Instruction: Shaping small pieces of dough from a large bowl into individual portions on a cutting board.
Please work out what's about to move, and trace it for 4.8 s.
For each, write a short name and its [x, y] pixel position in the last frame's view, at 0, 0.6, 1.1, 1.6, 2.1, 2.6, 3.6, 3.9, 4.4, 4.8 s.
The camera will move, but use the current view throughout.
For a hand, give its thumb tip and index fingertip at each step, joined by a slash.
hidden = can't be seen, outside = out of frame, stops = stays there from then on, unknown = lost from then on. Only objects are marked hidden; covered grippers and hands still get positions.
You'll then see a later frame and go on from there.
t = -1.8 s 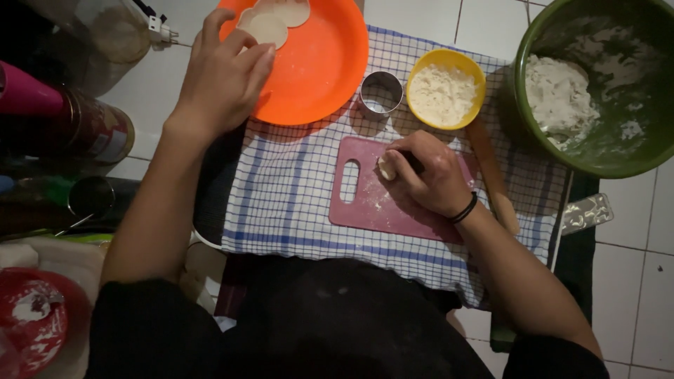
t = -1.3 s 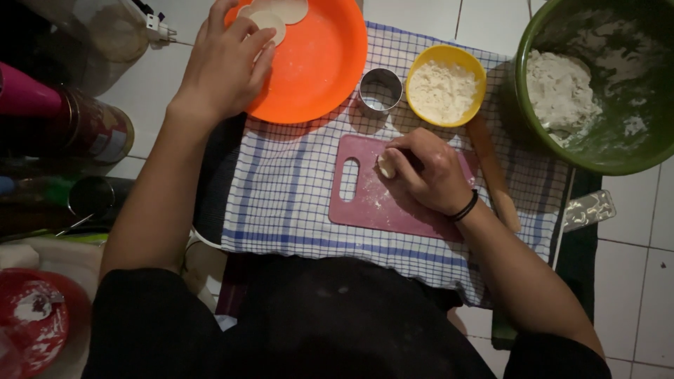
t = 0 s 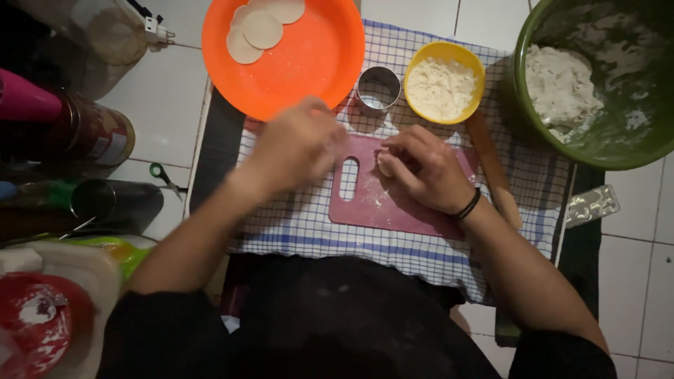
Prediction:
small piece of white dough: [384, 165] [386, 171] [396, 162] [406, 153] [418, 144] [410, 160] [427, 163] stops
left hand: [335, 145]/[334, 138] [388, 154]/[376, 169] [394, 137]/[385, 160] [403, 139]/[406, 142] [409, 184]/[416, 139] [405, 168]/[418, 149] [427, 175]/[437, 159] stops
right hand: [383, 160]/[382, 145] [388, 186]/[383, 157] [386, 182]/[388, 169] [415, 153]/[410, 138] [412, 149]/[415, 112] [420, 172]/[419, 142] [627, 138]/[632, 133] [612, 127]/[618, 114] [584, 121]/[600, 130] [575, 125]/[593, 132]

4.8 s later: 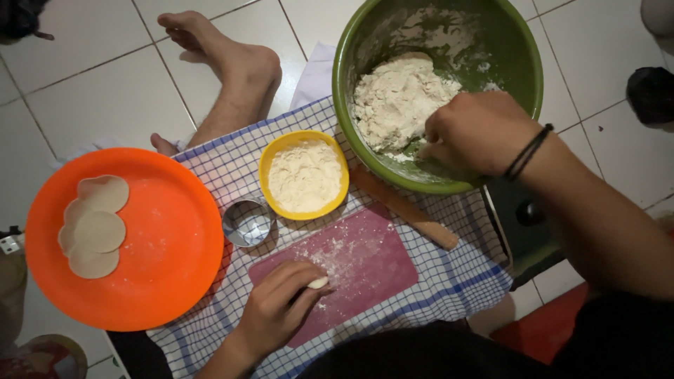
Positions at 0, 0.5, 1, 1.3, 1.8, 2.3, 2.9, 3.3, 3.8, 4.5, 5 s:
small piece of white dough: [318, 282] [316, 285] [317, 285] [316, 285] [312, 288] [292, 290] [292, 316] [281, 281] [284, 280] stops
large lump of white dough: [402, 101] [393, 113] [394, 113] [385, 106] [392, 113] [394, 173] stops
left hand: [323, 292]/[323, 276] [320, 296]/[322, 280] [321, 295]/[323, 279] [321, 296]/[323, 279] [319, 298]/[322, 286] [294, 297]/[302, 295] [299, 316]/[298, 306] [281, 286]/[286, 278] [285, 282]/[284, 277] [291, 284]/[280, 266] [301, 287]/[285, 277]
right hand: [424, 156]/[443, 151] [416, 158]/[365, 81] [417, 143]/[369, 83] [410, 131]/[375, 87] [395, 105]/[383, 97] [399, 99]/[407, 101] [296, 353]/[289, 332] [278, 293]/[294, 299] [282, 300]/[285, 295] [283, 284]/[283, 292] [282, 283]/[290, 292]

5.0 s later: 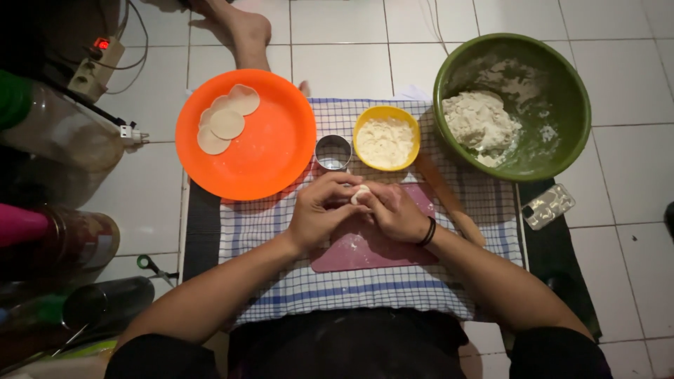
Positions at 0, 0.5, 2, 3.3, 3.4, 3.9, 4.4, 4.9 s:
small piece of white dough: [360, 195] [358, 191] [368, 185] [358, 209] [357, 208] [357, 213] stops
left hand: [367, 208]/[360, 193] [369, 206]/[358, 190] [371, 219]/[367, 174] [344, 187]/[364, 176] [342, 188]/[361, 178] [347, 189]/[366, 181] [345, 187]/[365, 184] [344, 189]/[362, 189]
right hand: [359, 193]/[357, 209] [359, 186]/[358, 210] [364, 191]/[358, 202] [348, 224]/[339, 204] [348, 226]/[339, 199] [349, 226]/[343, 212] [346, 224]/[339, 213] [353, 217]/[340, 208]

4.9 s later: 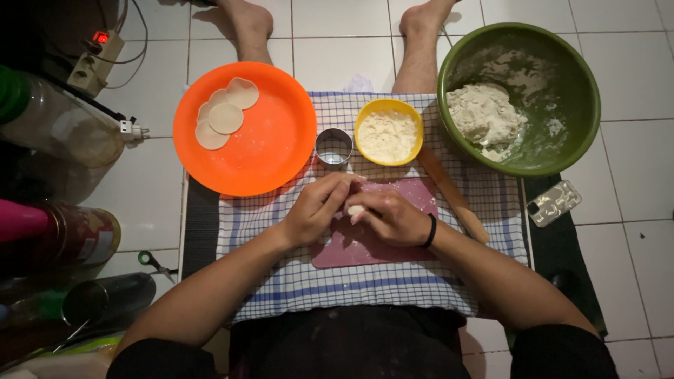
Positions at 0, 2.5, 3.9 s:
left hand: [345, 185]/[363, 185] outside [526, 363]/[565, 364]

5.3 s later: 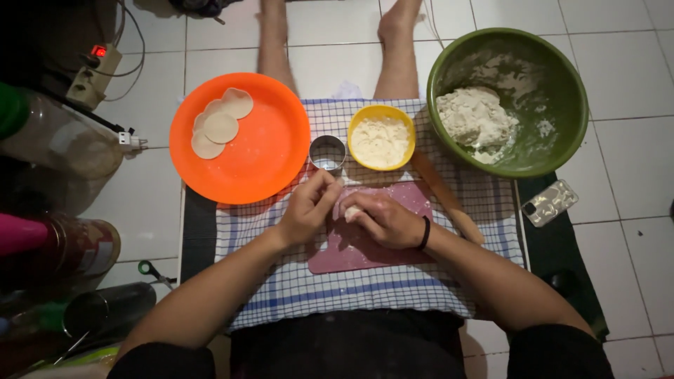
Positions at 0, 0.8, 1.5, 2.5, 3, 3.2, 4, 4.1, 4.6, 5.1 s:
left hand: [339, 185]/[338, 198] [343, 187]/[344, 200] [343, 188]/[348, 193] [344, 187]/[349, 192] stops
right hand: [348, 214]/[338, 212] [341, 226]/[341, 216] [347, 222]/[351, 229] [352, 212]/[342, 212] [350, 210]/[343, 225] [342, 228]/[338, 223] [346, 219]/[343, 217] [344, 222]/[341, 218] [343, 226]/[338, 210] [343, 225]/[336, 216]

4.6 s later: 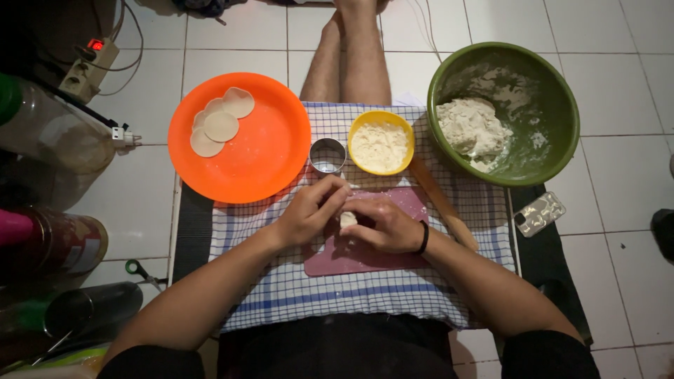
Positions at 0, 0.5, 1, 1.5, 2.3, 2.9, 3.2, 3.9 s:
right hand: [342, 230]/[337, 214] [342, 229]/[335, 220] [340, 239]/[335, 225] [343, 235]/[334, 230] [341, 227]/[333, 225] [346, 236]/[338, 220] stops

